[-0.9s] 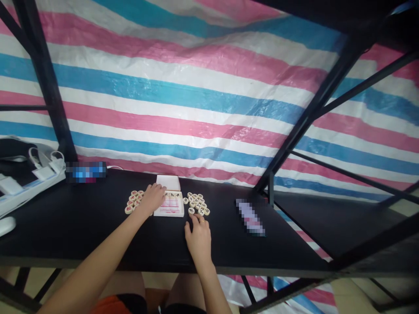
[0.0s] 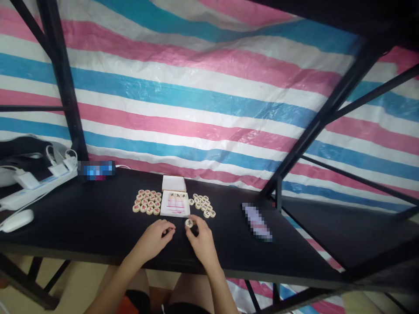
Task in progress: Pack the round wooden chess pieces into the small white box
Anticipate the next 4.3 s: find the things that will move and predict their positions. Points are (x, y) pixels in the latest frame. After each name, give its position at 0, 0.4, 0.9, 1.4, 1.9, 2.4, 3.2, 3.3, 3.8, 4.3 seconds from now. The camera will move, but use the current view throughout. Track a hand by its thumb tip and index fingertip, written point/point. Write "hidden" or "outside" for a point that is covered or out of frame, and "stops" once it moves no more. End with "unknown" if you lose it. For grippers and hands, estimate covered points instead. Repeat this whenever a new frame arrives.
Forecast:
round wooden chess piece: (189, 223) (179, 233) (179, 231) (179, 229) (179, 228) (180, 233) (166, 198) hidden hidden hidden
left hand: (173, 231)/(177, 232) (175, 231)/(177, 234) (174, 232)/(178, 231) (174, 231)/(179, 229) (176, 231)/(178, 225) (177, 235)/(177, 235) (167, 198)/(169, 198) (167, 196)/(168, 197) (167, 199)/(168, 199) (167, 199)/(167, 201)
right hand: (190, 228)/(188, 218) (180, 239)/(176, 226) (181, 232)/(177, 230) (181, 234)/(175, 229) (181, 232)/(177, 225) (183, 236)/(180, 235) (186, 228)/(182, 224) (186, 228)/(182, 225) (193, 224)/(190, 219) (194, 224)/(191, 221)

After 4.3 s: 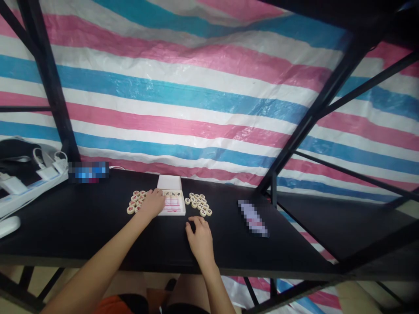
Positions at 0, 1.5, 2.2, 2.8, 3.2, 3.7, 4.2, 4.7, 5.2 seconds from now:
round wooden chess piece: (203, 212) (180, 227) (172, 232) (172, 230) (174, 232) (173, 234) (174, 234) (172, 231) (170, 231)
left hand: (163, 199)/(163, 201) (168, 230)/(173, 229) (169, 232)/(173, 233) (169, 235)/(173, 229) (171, 233)/(174, 226) (168, 236)/(173, 233) stops
right hand: (190, 223)/(187, 220) (178, 230)/(177, 223) (175, 236)/(172, 233) (174, 235)/(172, 230) (176, 234)/(175, 234) (174, 238)/(172, 226) (177, 237)/(174, 237) (174, 234)/(172, 233) (174, 235)/(171, 234)

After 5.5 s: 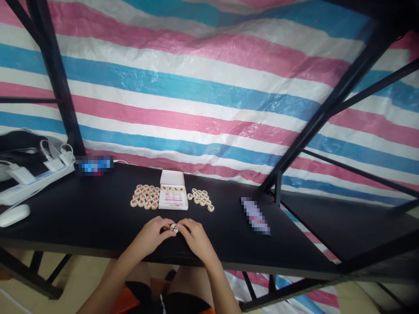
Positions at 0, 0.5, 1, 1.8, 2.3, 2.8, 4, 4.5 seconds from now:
round wooden chess piece: (174, 229) (173, 228) (169, 213) (163, 192) stops
round wooden chess piece: (190, 196) (190, 196) (190, 196) (190, 196) (190, 196) (189, 202) (170, 223) (171, 223)
left hand: (173, 232)/(175, 227) (171, 232)/(176, 226) (166, 195)/(168, 192) (140, 207)/(142, 206) (158, 222)/(162, 222) (164, 225)/(168, 228) (168, 226)/(168, 227) (169, 225)/(171, 225)
right hand: (178, 225)/(175, 230) (177, 225)/(176, 231) (181, 223)/(177, 225) (181, 223)/(177, 226) (194, 205)/(187, 195) (193, 205)/(186, 203) (174, 228)/(169, 226) (173, 229)/(170, 223)

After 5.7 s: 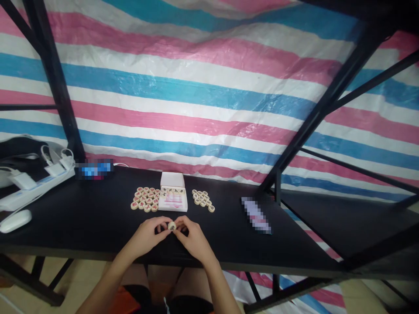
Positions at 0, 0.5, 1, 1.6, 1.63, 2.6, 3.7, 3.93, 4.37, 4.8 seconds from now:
round wooden chess piece: (172, 226) (172, 231) (172, 230) (172, 224) (172, 224) (179, 192) (169, 193) stops
round wooden chess piece: (197, 201) (197, 201) (197, 201) (197, 201) (197, 201) hidden (171, 224) (171, 227) (169, 223) (171, 222)
left hand: (169, 230)/(174, 224) (170, 231)/(176, 229) (166, 232)/(171, 231) (169, 224)/(170, 230) stops
right hand: (175, 230)/(173, 227) (176, 232)/(173, 230) (177, 232)/(174, 232) (173, 232)/(171, 221) (173, 231)/(171, 221) (180, 193)/(181, 191) (173, 230)/(168, 220) (171, 232)/(167, 223) (173, 226)/(170, 225) (174, 225)/(172, 224)

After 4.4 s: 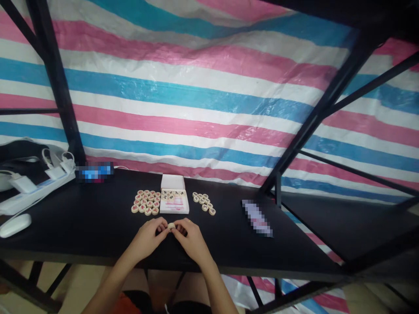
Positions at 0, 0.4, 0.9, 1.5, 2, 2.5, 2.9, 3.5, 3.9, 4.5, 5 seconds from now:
round wooden chess piece: (172, 227) (174, 226) (174, 226) (174, 229) (173, 228) (173, 226) (173, 231) (173, 230) (172, 225) (180, 196) (178, 196)
right hand: (175, 230)/(172, 229) (176, 228)/(174, 227) (176, 227)/(174, 225) (179, 232)/(175, 232) (177, 233)/(174, 230) (175, 230)/(172, 228) (175, 233)/(170, 232) (174, 233)/(171, 228) (174, 231)/(171, 222) (182, 199)/(179, 197) (193, 199)/(190, 195)

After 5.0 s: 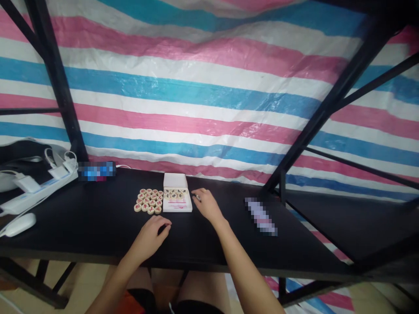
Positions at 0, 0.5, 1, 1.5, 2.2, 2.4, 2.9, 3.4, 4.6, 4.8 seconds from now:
round wooden chess piece: (216, 213) (216, 215) (176, 225) (174, 228) (174, 226) (175, 227) (174, 225) (175, 226) (172, 231) (173, 228)
right hand: (195, 198)/(191, 194) (215, 217)/(212, 212) (174, 231)/(172, 217) (174, 231)/(173, 222) (177, 229)/(173, 225) (176, 229)/(172, 226) (176, 229)/(174, 226) (178, 229)/(174, 227) (174, 234)/(169, 222) (175, 233)/(171, 223)

